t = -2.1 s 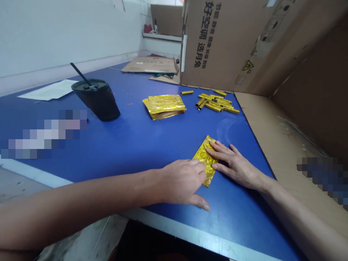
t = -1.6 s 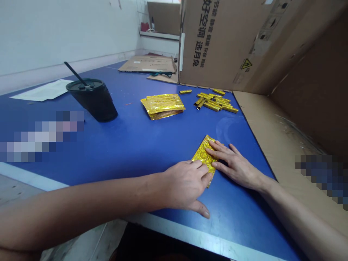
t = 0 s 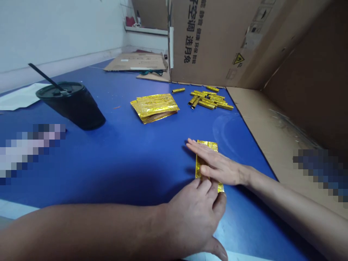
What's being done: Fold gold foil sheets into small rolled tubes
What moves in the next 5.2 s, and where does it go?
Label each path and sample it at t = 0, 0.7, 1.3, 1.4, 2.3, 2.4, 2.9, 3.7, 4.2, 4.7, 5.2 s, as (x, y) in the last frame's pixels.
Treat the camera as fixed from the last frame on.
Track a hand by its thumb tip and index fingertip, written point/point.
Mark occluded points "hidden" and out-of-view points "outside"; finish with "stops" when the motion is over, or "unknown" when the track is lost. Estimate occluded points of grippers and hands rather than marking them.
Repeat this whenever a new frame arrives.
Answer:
folded gold foil sheet: (209, 165) (205, 158) (207, 153) (206, 154) (210, 164) (210, 164) (211, 164) (211, 161) (212, 160) (210, 162) (213, 162)
left hand: outside/(224, 193) (203, 217)/(200, 184) (238, 198)/(220, 152) (226, 196)/(213, 152) (222, 249)/(215, 177) (222, 248)/(215, 177) (223, 246)/(214, 175) (223, 243)/(214, 177) (224, 243)/(216, 176) (223, 244)/(215, 177) (210, 209)/(207, 160)
right hand: (199, 171)/(186, 146) (205, 133)/(208, 124) (212, 134)/(215, 126) (212, 134)/(215, 126) (204, 140)/(206, 126) (204, 139)/(206, 126) (203, 142)/(207, 126) (208, 134)/(209, 125) (197, 177)/(189, 150) unknown

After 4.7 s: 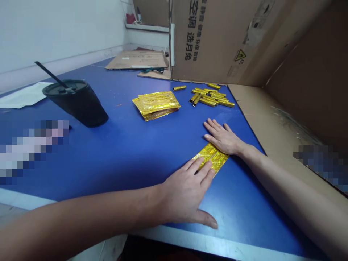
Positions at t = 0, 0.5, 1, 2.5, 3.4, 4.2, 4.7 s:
folded gold foil sheet: (211, 157) (214, 158) (216, 168) (207, 156) (207, 150) stops
left hand: (223, 234)/(215, 172) (211, 202)/(208, 156) (219, 228)/(220, 177) (206, 193)/(215, 158) (202, 157)/(208, 144) stops

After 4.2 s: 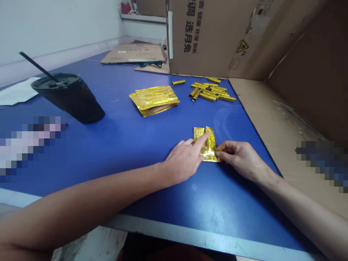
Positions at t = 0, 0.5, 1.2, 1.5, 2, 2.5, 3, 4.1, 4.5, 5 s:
left hand: (201, 155)/(208, 134) (200, 155)/(209, 137) (201, 159)/(213, 156) (201, 160)/(213, 156) (201, 160)/(213, 156) (203, 161)/(212, 157) (204, 160)/(213, 155) (198, 167)/(205, 158) (217, 202)/(217, 167) (206, 201)/(209, 166)
right hand: (216, 153)/(216, 156) (216, 154)/(216, 155) (217, 152)/(214, 149) (219, 153)/(215, 150) (220, 154)/(216, 152) (216, 180)/(211, 165) (213, 183)/(213, 164) (221, 181)/(210, 165) stops

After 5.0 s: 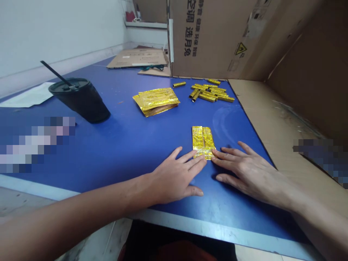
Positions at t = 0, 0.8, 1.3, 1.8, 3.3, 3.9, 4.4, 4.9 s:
folded gold foil sheet: (203, 143) (210, 148) (213, 150) (211, 151) (210, 155) (209, 156) (208, 158) (206, 163)
left hand: (204, 195)/(207, 162) (203, 172)/(200, 151) (201, 161)/(198, 153) (200, 161)/(200, 154) (202, 165)/(204, 153) (191, 158)/(203, 152) (204, 195)/(206, 159) (200, 162)/(203, 149)
right hand: (218, 175)/(210, 160) (208, 206)/(199, 168) (209, 204)/(199, 178) (207, 161)/(199, 146) (208, 164)/(204, 144) (209, 167)/(203, 150) (208, 171)/(204, 149) (208, 179)/(206, 157)

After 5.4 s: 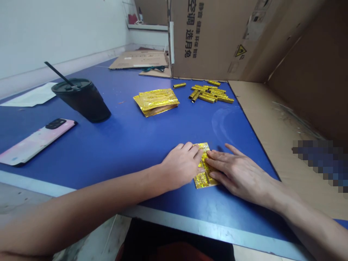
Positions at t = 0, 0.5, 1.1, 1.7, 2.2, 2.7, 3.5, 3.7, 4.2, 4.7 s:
left hand: (205, 169)/(202, 153) (205, 172)/(204, 157) (206, 169)/(205, 158) (198, 167)/(205, 155) (193, 173)/(195, 148) (193, 173)/(194, 152) (208, 174)/(200, 144) (209, 172)/(201, 145) (211, 177)/(201, 146) (198, 177)/(197, 148)
right hand: (212, 173)/(205, 167) (209, 179)/(202, 163) (206, 169)/(201, 147) (209, 173)/(205, 151) (209, 174)/(206, 151) (210, 174)/(207, 151) (209, 174)/(207, 151) (209, 174)/(206, 150) (207, 174)/(202, 145) (213, 174)/(206, 150)

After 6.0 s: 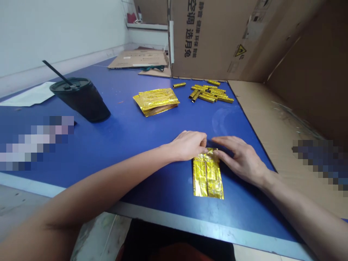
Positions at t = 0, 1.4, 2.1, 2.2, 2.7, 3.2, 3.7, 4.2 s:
folded gold foil sheet: (207, 172) (215, 165) (211, 161) (208, 161) (211, 165) stops
left hand: (206, 149)/(203, 148) (208, 143)/(205, 145) (202, 144)/(198, 145) (200, 145)/(197, 145) (202, 153)/(202, 155) (204, 174)/(205, 156) (201, 198)/(214, 166) (202, 194)/(211, 167)
right hand: (216, 151)/(210, 143) (224, 143)/(230, 156) (216, 148)/(226, 158) (216, 150)/(223, 156) (216, 155)/(215, 158) (218, 170)/(214, 157) (228, 196)/(216, 164) (233, 185)/(217, 174)

